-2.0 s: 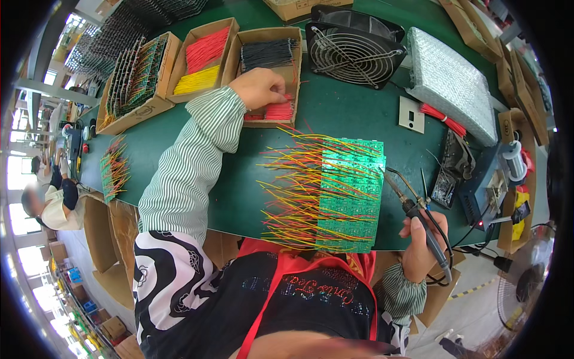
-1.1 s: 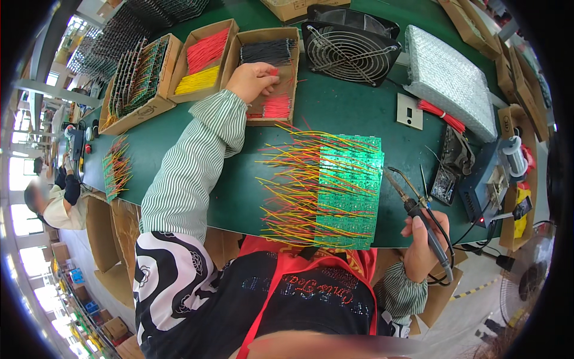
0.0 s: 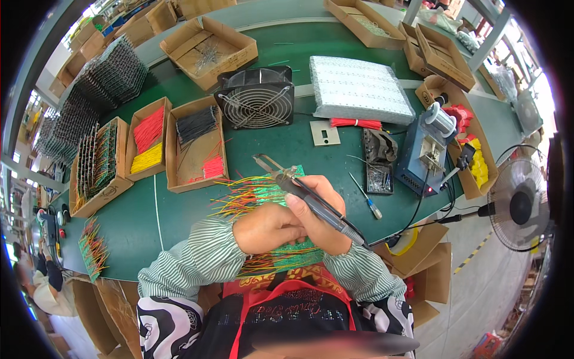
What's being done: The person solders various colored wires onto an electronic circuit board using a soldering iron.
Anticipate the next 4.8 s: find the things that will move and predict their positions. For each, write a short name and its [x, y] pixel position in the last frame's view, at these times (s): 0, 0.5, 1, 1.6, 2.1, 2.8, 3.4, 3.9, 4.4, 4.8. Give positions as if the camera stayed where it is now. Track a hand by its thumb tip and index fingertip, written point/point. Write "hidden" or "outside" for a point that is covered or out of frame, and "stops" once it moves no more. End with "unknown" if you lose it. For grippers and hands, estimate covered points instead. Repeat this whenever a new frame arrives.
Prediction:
grey soldering iron with solder feed tube: [310, 199] [332, 195] [354, 207] [329, 199] [329, 198] [343, 196] [346, 193] [356, 195] [351, 194] [361, 194]
bunch of short red wires: [264, 186] [279, 199] [256, 187] [248, 193] [250, 193] [264, 188] [266, 189] [280, 184] [276, 180] [273, 177]
left hand: [302, 235]/[304, 234] [276, 206]/[279, 204] [259, 190]/[254, 188] [257, 195]/[251, 194] [257, 195]/[251, 193] [268, 191]/[264, 189] [268, 191]/[265, 190] [281, 187]/[276, 185] unknown
right hand: [291, 197]/[298, 182] [312, 193]/[318, 179] [339, 209]/[344, 198] [312, 202]/[316, 193] [312, 201]/[316, 192] [325, 199]/[330, 191] [331, 195]/[336, 188] [341, 196]/[346, 189] [338, 195]/[342, 189] [349, 195]/[352, 188]

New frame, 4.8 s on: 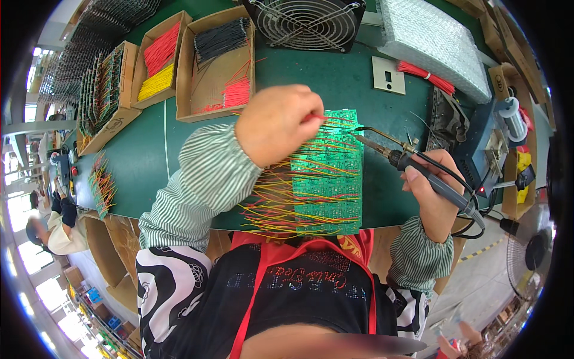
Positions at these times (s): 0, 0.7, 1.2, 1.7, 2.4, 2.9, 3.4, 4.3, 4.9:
grey soldering iron with solder feed tube: [422, 174] [422, 173] [429, 191] [399, 197] [384, 198] [377, 194] [378, 200] [390, 212] [410, 208]
bunch of short red wires: [316, 118] [340, 126] [315, 123] [286, 153] [281, 156] [282, 156] [281, 156] [264, 154] [300, 145]
left hand: [320, 125]/[315, 120] [342, 131]/[335, 127] [314, 133]/[310, 127] [294, 159]/[288, 156] [291, 162]/[285, 156] [293, 161]/[286, 156] [293, 161]/[285, 156] [271, 156]/[266, 154] [309, 150]/[304, 145]
right hand: [408, 170]/[414, 161] [409, 168]/[414, 160] [413, 188]/[420, 177] [380, 199]/[388, 186] [365, 198]/[374, 186] [360, 195]/[368, 183] [360, 199]/[370, 188] [364, 208]/[375, 198] [393, 205]/[400, 195]

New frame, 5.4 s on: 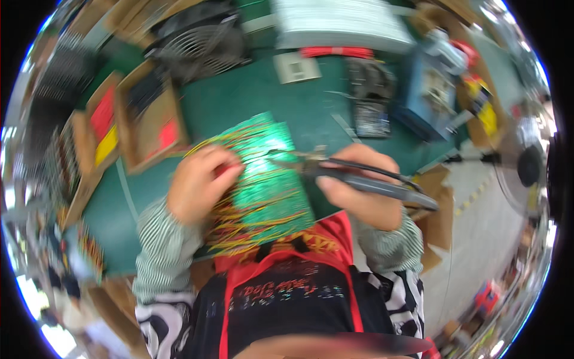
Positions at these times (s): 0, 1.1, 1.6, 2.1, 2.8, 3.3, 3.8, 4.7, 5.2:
grey soldering iron with solder feed tube: [350, 180] [339, 174] [349, 174] [351, 173] [365, 173] [365, 169] [369, 149] [362, 199] [363, 209]
bunch of short red wires: [226, 168] [232, 170] [248, 164] [252, 163] [266, 156] [269, 151] hidden hidden [190, 201]
left hand: [238, 170]/[232, 168] [240, 173]/[234, 172] [253, 168]/[247, 165] [256, 167]/[250, 165] [269, 162]/[261, 158] [271, 158]/[262, 156] [249, 150]/[239, 149] [146, 203]/[144, 205] [189, 208]/[185, 203]
right hand: [325, 183]/[330, 170] [320, 180]/[324, 168] [330, 180]/[336, 168] [330, 178]/[335, 165] [349, 175]/[354, 164] [345, 173]/[351, 160] [358, 167]/[365, 156] [338, 203]/[343, 189] [338, 215]/[343, 199]

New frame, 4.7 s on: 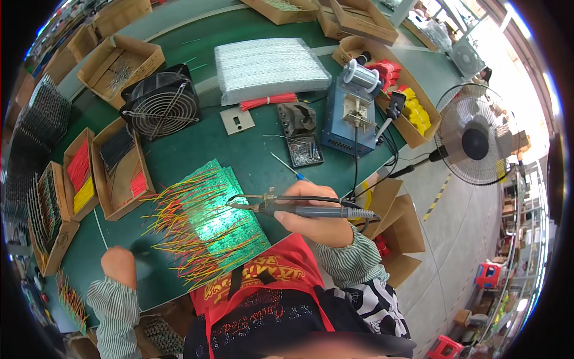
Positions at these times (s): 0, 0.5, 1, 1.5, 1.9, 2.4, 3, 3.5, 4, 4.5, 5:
grey soldering iron with solder feed tube: [298, 210] [301, 218] [280, 228] [268, 225] [280, 222] [288, 219] [286, 219] [292, 216] [299, 213] [300, 210] [312, 209]
bunch of short red wires: hidden [161, 239] [197, 234] [195, 234] [194, 236] [208, 226] [210, 226] [210, 224] [221, 218] [222, 217] [234, 211]
left hand: [122, 256]/[121, 258] [161, 245]/[157, 241] [199, 237]/[196, 234] [201, 236]/[196, 235] [198, 238]/[194, 238] [209, 230]/[205, 229] [210, 229]/[207, 228] [210, 229]/[207, 230] [221, 223]/[216, 222] [221, 221]/[217, 220] [232, 215]/[227, 214]
right hand: [278, 217]/[281, 207] [281, 228]/[283, 215] [266, 237]/[267, 224] [256, 234]/[258, 223] [267, 230]/[269, 218] [274, 228]/[276, 216] [273, 226]/[275, 215] [278, 224]/[281, 212] [286, 221]/[288, 209] [288, 218]/[290, 207] [299, 215]/[301, 204]

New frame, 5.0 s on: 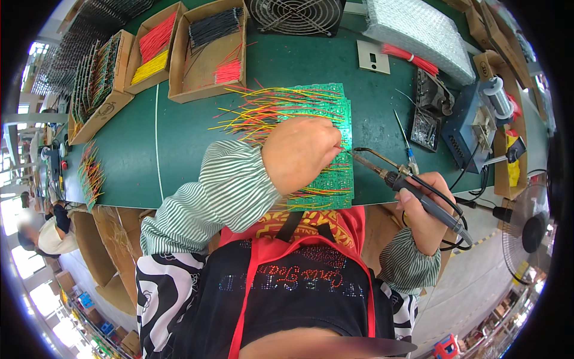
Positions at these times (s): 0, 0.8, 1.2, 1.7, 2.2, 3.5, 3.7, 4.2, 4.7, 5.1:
grey soldering iron with solder feed tube: [417, 196] [420, 200] [416, 207] [392, 221] [381, 216] [394, 214] [390, 214] [397, 207] [409, 198] [410, 188]
bunch of short red wires: [339, 148] [310, 149] [291, 150] [287, 170] [286, 170] [309, 173] [308, 172] [310, 165] hidden hidden
left hand: [334, 152]/[329, 147] [330, 152]/[323, 150] [287, 156]/[284, 153] [285, 178]/[279, 175] [286, 175]/[280, 171] [301, 178]/[299, 173] [304, 178]/[300, 173] [305, 173]/[297, 168] [227, 103]/[224, 101] [239, 69]/[236, 63]
right hand: [402, 194]/[409, 184] [402, 195]/[409, 184] [399, 203]/[406, 193] [376, 219]/[383, 209] [363, 215]/[371, 204] [376, 213]/[384, 204] [374, 213]/[381, 203] [379, 209]/[388, 198] [392, 192]/[400, 182] [397, 183]/[403, 175]

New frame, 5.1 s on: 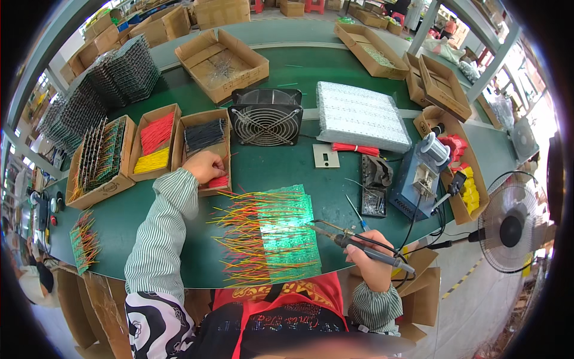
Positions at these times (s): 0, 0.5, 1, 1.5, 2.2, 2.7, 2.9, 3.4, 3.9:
grey soldering iron with solder feed tube: [362, 249] [361, 246] [362, 252] [363, 254] [366, 251] [369, 259] [372, 270] [362, 275] [358, 271]
bunch of short red wires: [222, 173] [221, 167] [215, 161] [216, 157] [211, 153] [271, 240] [284, 252] stops
left hand: [222, 175]/[219, 170] [222, 172]/[218, 170] [218, 163]/[217, 158] [218, 160]/[219, 156] [215, 158]/[216, 154] [273, 242]/[272, 237] [283, 255]/[281, 252] [291, 255]/[286, 252] [289, 254]/[285, 253]
right hand: [351, 248]/[355, 241] [346, 247]/[352, 240] [347, 251]/[353, 243] [349, 252]/[355, 245] [353, 250]/[358, 243] [354, 261]/[361, 251] [358, 271]/[365, 261] [347, 277]/[354, 268] [345, 273]/[350, 265]

